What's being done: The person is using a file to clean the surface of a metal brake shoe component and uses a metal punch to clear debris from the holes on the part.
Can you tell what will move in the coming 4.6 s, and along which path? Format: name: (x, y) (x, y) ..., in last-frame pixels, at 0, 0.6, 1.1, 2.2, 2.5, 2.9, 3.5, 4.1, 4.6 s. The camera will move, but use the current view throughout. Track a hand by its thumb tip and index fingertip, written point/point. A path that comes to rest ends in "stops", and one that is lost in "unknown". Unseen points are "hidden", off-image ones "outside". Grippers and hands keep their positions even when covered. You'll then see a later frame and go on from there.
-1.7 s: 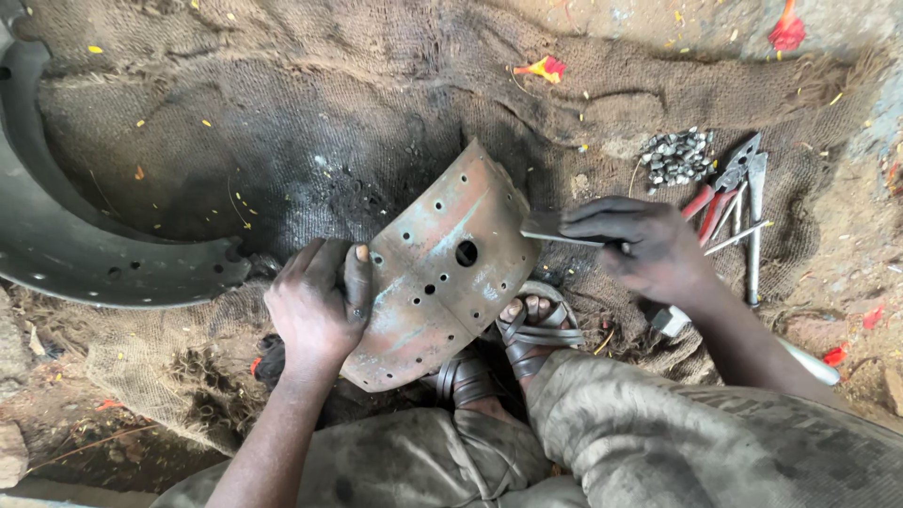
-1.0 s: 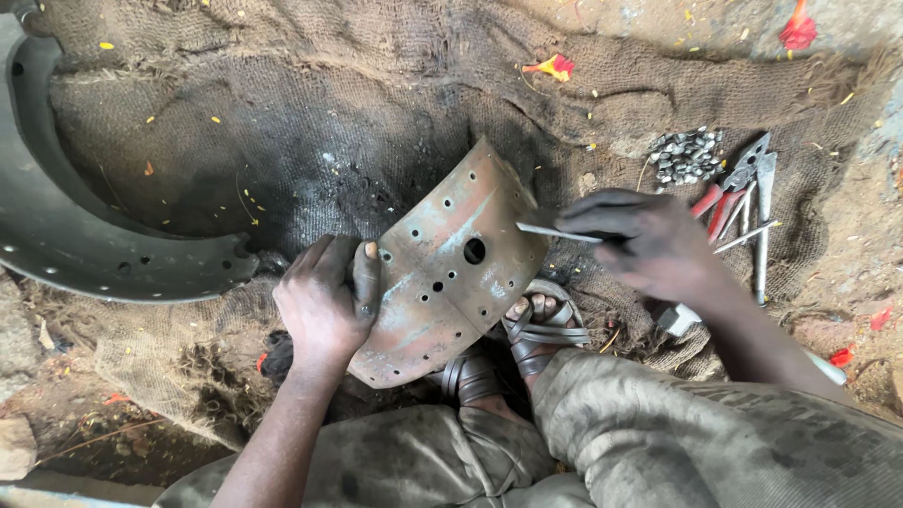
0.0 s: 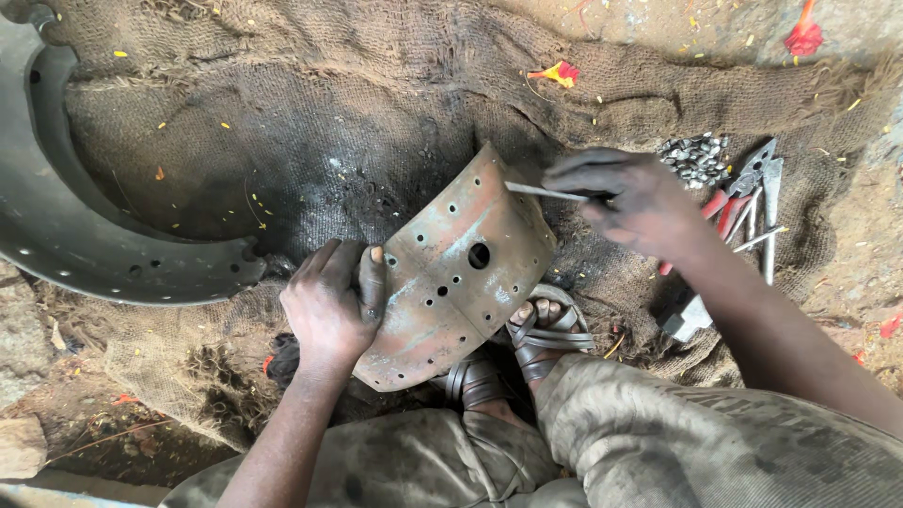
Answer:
flat metal file scraper: (553, 193) (545, 188) (585, 169) (451, 119) (454, 122) (508, 107) (543, 139) (561, 179) (556, 185)
right hand: (585, 204)/(568, 195) (570, 197)/(578, 199) (564, 187)/(563, 168) (454, 139)/(464, 132) (464, 153)/(470, 138) (493, 147)/(492, 143) (522, 171)/(514, 163) (539, 217)/(530, 216) (532, 224)/(527, 213)

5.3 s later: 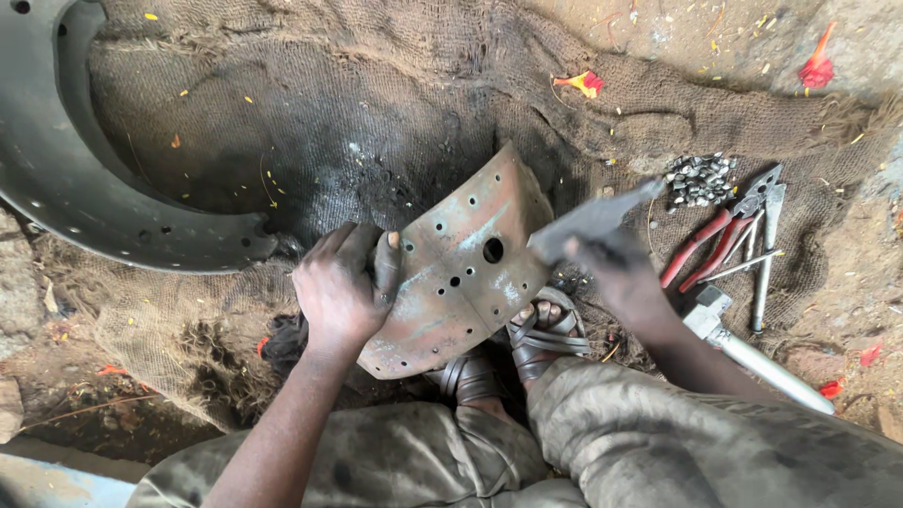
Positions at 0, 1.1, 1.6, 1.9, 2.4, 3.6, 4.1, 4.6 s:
flat metal file scraper: (590, 222) (610, 243) (611, 227) (612, 223) (610, 219) (589, 198) (583, 194) (540, 194)
right hand: (575, 234)/(575, 246) (595, 255)/(581, 251) (591, 247)/(578, 246) (595, 238)/(585, 241) (587, 242)/(574, 240) (568, 218)/(559, 220) (555, 222)/(544, 223) (506, 244)/(497, 234)

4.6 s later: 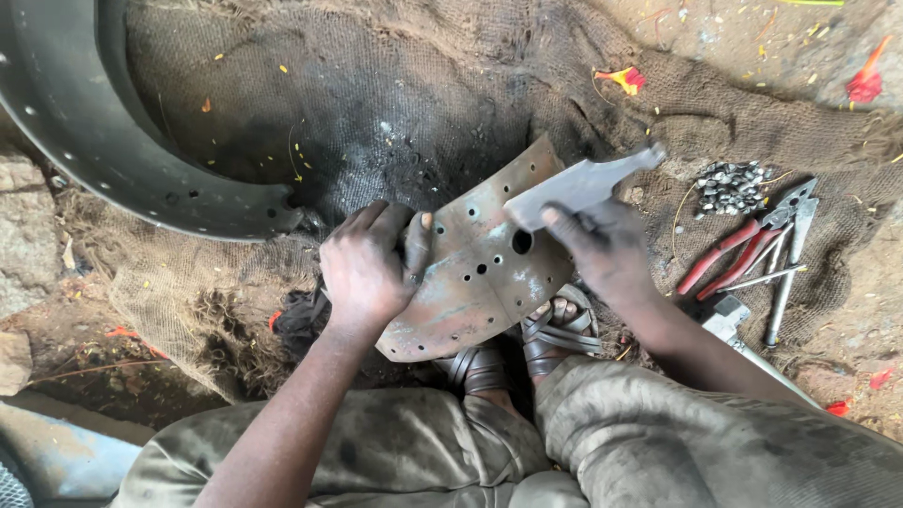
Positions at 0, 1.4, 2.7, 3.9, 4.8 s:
flat metal file scraper: (578, 188) (514, 121) (579, 135) (541, 201) (557, 248)
right hand: (538, 234)/(529, 224) (483, 171)/(489, 166) (542, 159)/(540, 166) (501, 245)/(487, 241) (529, 266)/(513, 259)

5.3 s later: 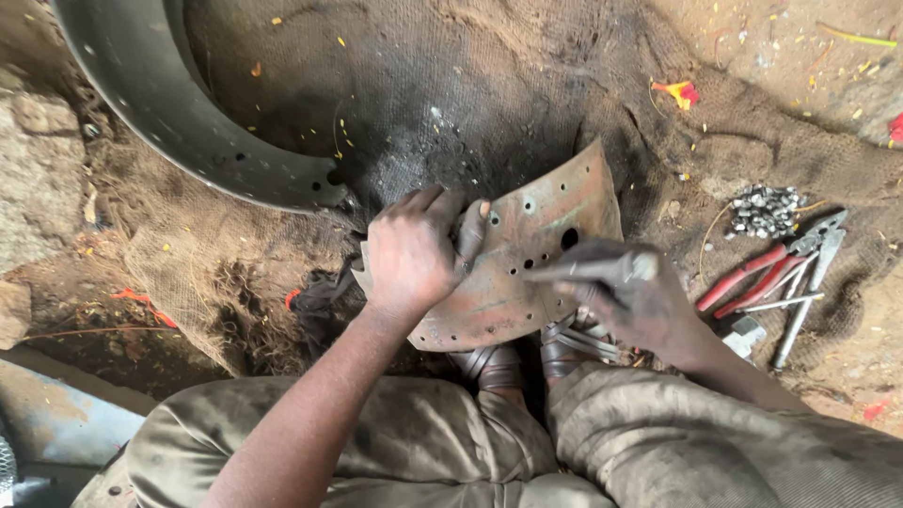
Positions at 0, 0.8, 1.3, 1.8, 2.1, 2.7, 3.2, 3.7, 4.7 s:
rusty perforated brake shoe: (518, 258) (519, 260) (519, 259) (522, 255) (516, 250) (509, 150) (504, 147) stops
flat metal file scraper: (590, 270) (648, 240) (637, 267) (641, 286) (626, 296) (677, 139) (645, 48) (653, 57) (603, 159)
left hand: (481, 204)/(457, 208) (479, 205)/(456, 205) (477, 202)/(452, 212) (474, 199)/(453, 210) (468, 202)/(439, 222) (423, 125)/(414, 119) (449, 122)/(414, 82) stops
right hand: (562, 284)/(540, 275) (602, 270)/(583, 269) (595, 287)/(583, 275) (621, 296)/(613, 282) (618, 311)/(605, 294) (643, 175)/(627, 156) (626, 77)/(612, 69) (619, 100)/(604, 102) (578, 193)/(577, 187)

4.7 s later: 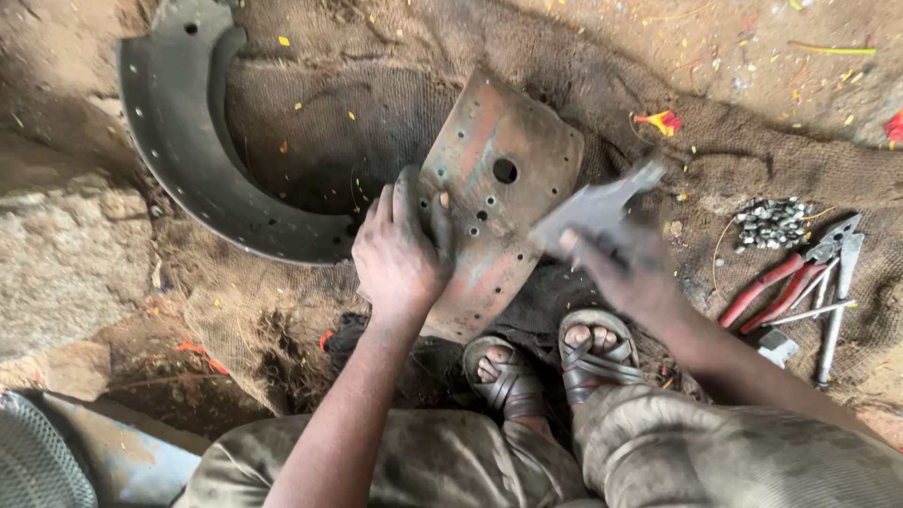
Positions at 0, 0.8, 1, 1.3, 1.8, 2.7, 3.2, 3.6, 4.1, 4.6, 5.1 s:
rusty perforated brake shoe: (487, 209) (484, 209) (484, 209) (486, 208) (487, 208) (488, 206) (494, 206) (498, 205) (495, 205) (486, 196) (472, 195)
flat metal file scraper: (593, 209) (557, 201) (552, 206) (588, 178) (601, 98) (560, 157) (622, 137) (634, 214) (671, 186) (641, 161) (641, 165)
left hand: (437, 195)/(408, 164) (438, 197)/(405, 167) (438, 195)/(405, 167) (437, 197)/(408, 166) (437, 198)/(408, 167) (437, 193)/(410, 161) (440, 192)/(413, 159) (443, 190)/(412, 160) (444, 185)/(416, 156) (428, 166)/(410, 180) (413, 159)/(397, 174)
right hand: (572, 242)/(572, 236) (540, 236)/(535, 221) (544, 216)/(543, 196) (576, 198)/(577, 182) (579, 134)/(575, 124) (552, 174)/(541, 156) (608, 166)/(591, 140) (615, 246)/(612, 231) (644, 210)/(648, 186) (639, 169)/(625, 152) (624, 192)/(609, 174)

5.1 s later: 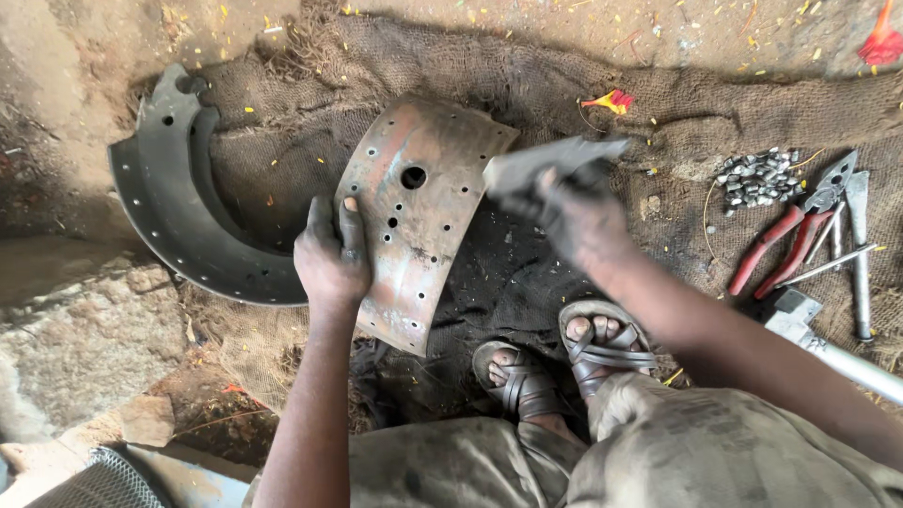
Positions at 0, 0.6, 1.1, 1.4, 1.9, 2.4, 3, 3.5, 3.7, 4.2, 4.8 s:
rusty perforated brake shoe: (413, 219) (419, 233) (440, 267) (472, 249) (525, 209) (452, 251) (457, 248) (439, 242) (443, 245) stops
flat metal file scraper: (547, 162) (501, 296) outside hidden outside (682, 235) (695, 233) (555, 257) (565, 254) (558, 295) (502, 316)
left hand: (348, 199)/(344, 214) (357, 209)/(343, 212) (394, 251)/(355, 213) (399, 280)/(375, 241) (495, 288)/(498, 280) (404, 279)/(372, 225) (393, 257)/(378, 216) (392, 242)/(365, 210) (397, 243)/(370, 210) (403, 241)/(376, 208) (401, 243)/(378, 209)
right hand: (536, 190)/(523, 176) (503, 302)/(497, 299) outside unknown

